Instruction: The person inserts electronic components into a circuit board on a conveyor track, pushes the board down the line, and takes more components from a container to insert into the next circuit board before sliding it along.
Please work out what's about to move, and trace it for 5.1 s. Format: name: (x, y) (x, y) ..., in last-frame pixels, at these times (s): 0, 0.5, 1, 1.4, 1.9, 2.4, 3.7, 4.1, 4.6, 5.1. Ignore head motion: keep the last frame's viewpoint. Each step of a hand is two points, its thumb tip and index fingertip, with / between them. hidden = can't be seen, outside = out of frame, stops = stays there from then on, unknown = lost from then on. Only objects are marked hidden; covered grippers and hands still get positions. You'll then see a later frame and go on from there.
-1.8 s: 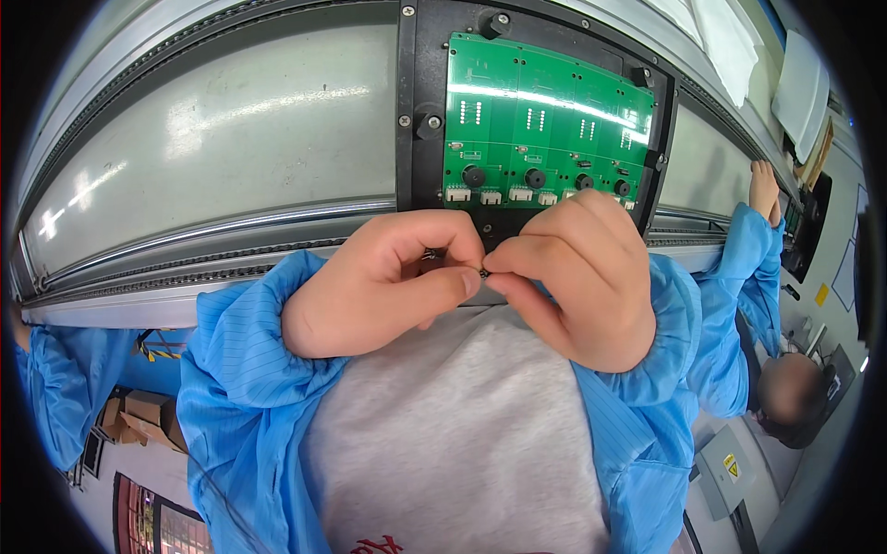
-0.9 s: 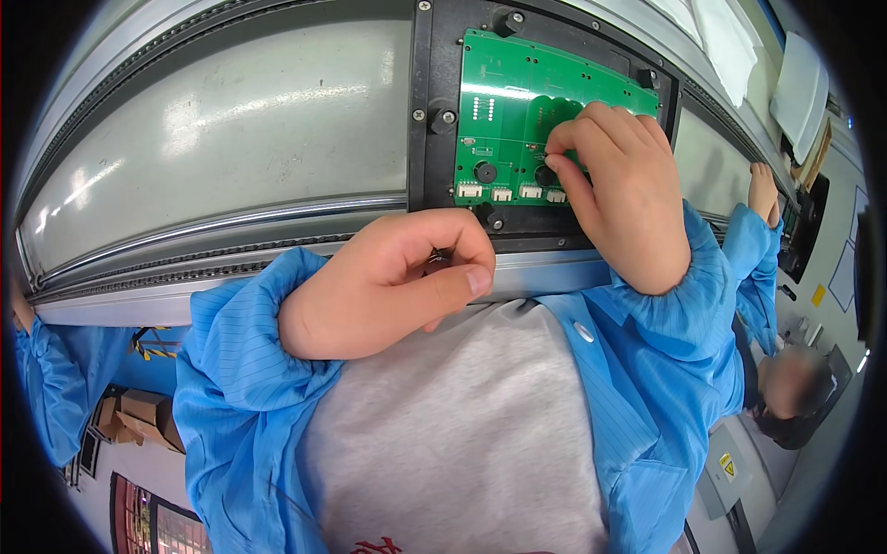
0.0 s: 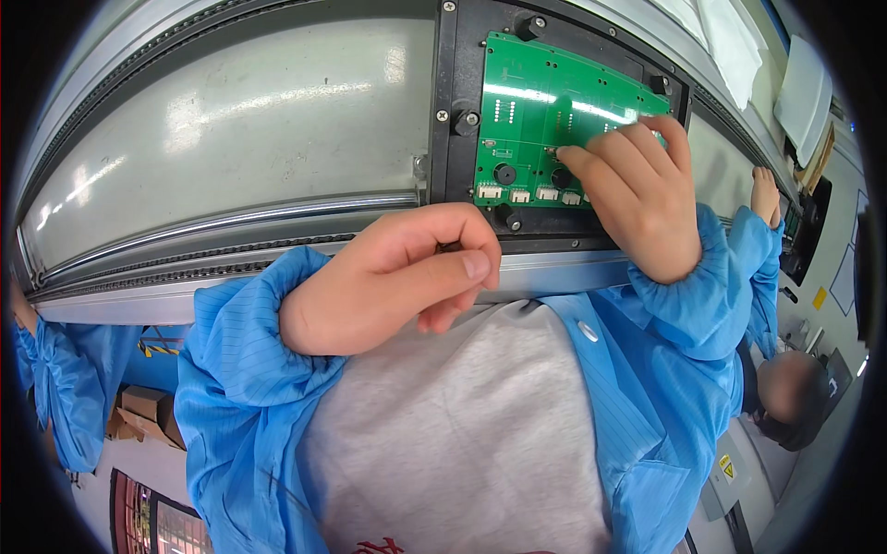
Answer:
green circuit board in black carrier frame: (575, 123) (575, 123) (575, 123) (575, 123) (575, 123) (575, 123) (575, 123) (575, 123) (609, 145) (681, 164)
small black capacitor: (557, 154) (569, 174) (569, 174) (569, 174) (569, 174) (569, 174) (569, 174) (569, 174) hidden hidden
small black capacitor: hidden (450, 213) (443, 251) (438, 283) (502, 178) (498, 163) (522, 162) (522, 162) hidden hidden
left hand: (479, 264)/(493, 277) (444, 150)/(532, 198) (429, 233)/(484, 223) (440, 299)/(441, 297) (422, 283)/(427, 282) (424, 283)/(430, 282) (427, 283)/(430, 283) (428, 273)/(439, 276) (366, 200)/(412, 228) (366, 176)/(416, 184)
right hand: (588, 172)/(575, 150) (564, 219)/(558, 191) (463, 255)/(471, 253) (469, 286)/(474, 274) (519, 200)/(524, 191) (523, 167)/(518, 160) (573, 170)/(557, 153) (632, 187)/(615, 153) (472, 229)/(489, 155) (594, 217)/(634, 173)

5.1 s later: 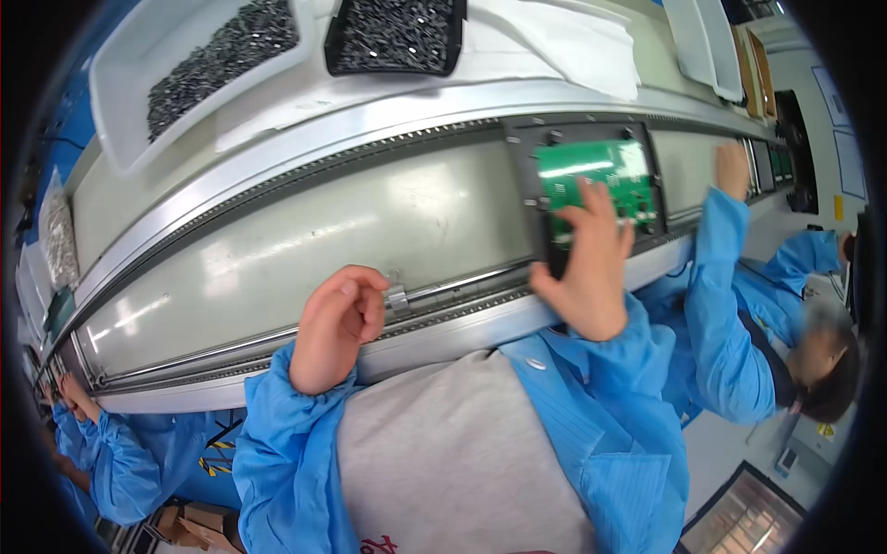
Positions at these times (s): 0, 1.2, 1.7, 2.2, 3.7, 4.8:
green circuit board in black carrier frame: (596, 187) (679, 169) stops
left hand: (350, 281)/(385, 280) (445, 9)/outside (405, 132)/(399, 124) (274, 220)/(267, 199) outside outside
right hand: (548, 265)/(564, 215) (443, 176)/(428, 160) (538, 100)/(522, 88) (577, 162)/(627, 134) (472, 285)/(488, 235) (464, 263)/(475, 233)

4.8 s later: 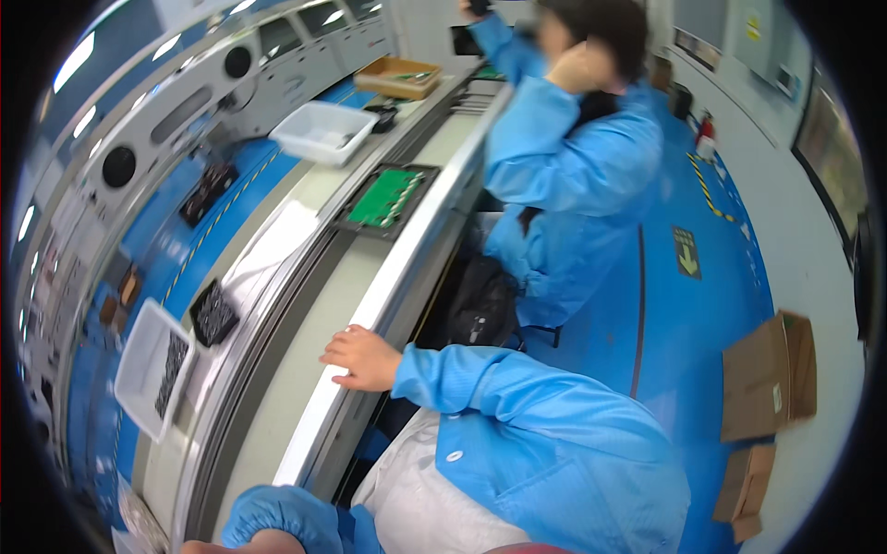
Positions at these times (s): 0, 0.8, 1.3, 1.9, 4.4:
left hand: (205, 553)/(216, 549) (255, 409)/(256, 403) (265, 403)/(269, 401) unknown
right hand: (336, 380)/(322, 360) (304, 379)/(295, 384) (290, 356)/(288, 360) stops

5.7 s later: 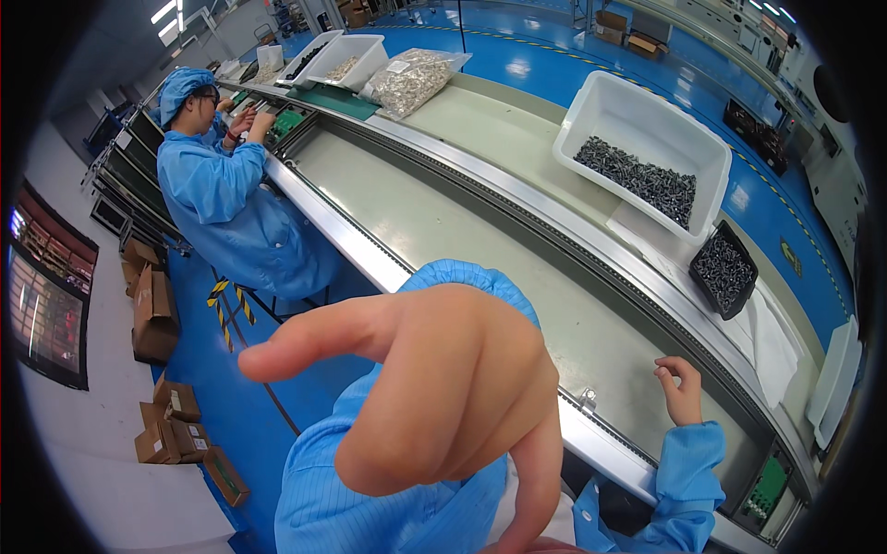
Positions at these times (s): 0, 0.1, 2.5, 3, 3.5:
left hand: (234, 347)/(331, 479) (237, 348)/(338, 478) (241, 401)/(359, 498) (239, 403)/(371, 483) (252, 429)/(376, 474)

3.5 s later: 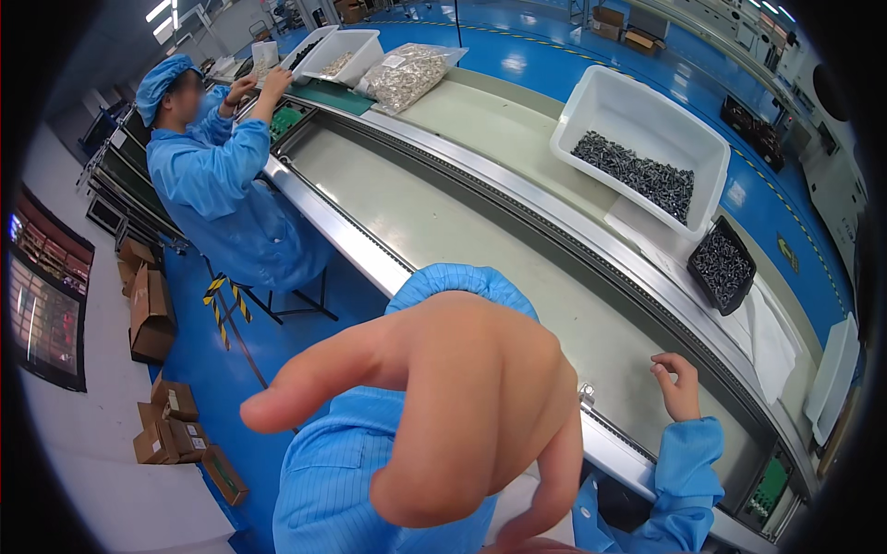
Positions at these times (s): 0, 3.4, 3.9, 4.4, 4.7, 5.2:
left hand: (243, 430)/(372, 475) (619, 338)/(625, 332) (614, 338)/(622, 331) (615, 339)/(622, 334) (613, 320)/(617, 316) (622, 307)/(628, 301)

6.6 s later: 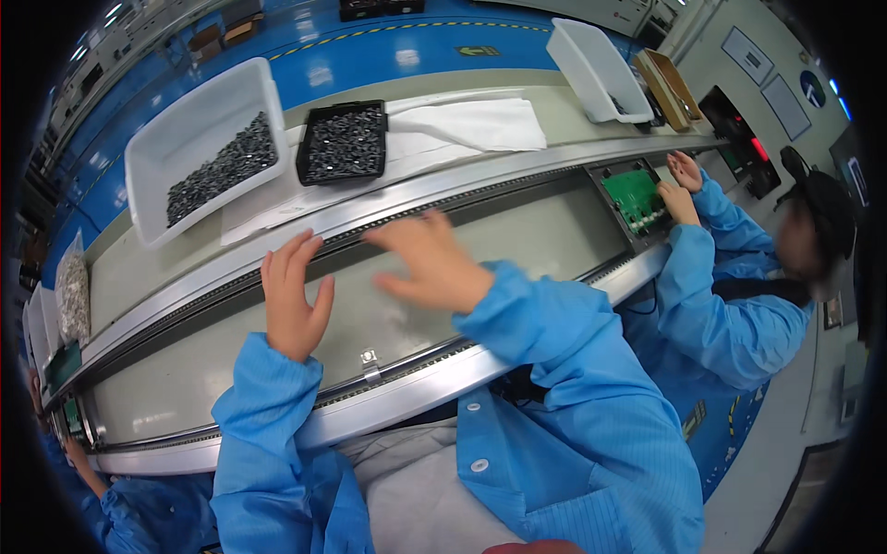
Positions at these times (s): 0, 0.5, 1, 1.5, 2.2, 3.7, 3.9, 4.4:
left hand: (325, 284)/(320, 245) (308, 309)/(313, 305) (317, 332)/(322, 334) (322, 334)/(326, 333) (327, 338)/(330, 336) (314, 337)/(318, 336) stops
right hand: (386, 273)/(375, 231) (325, 308)/(328, 306) (330, 330)/(334, 326) (334, 333)/(337, 327) (338, 332)/(340, 328) (327, 335)/(334, 330) stops

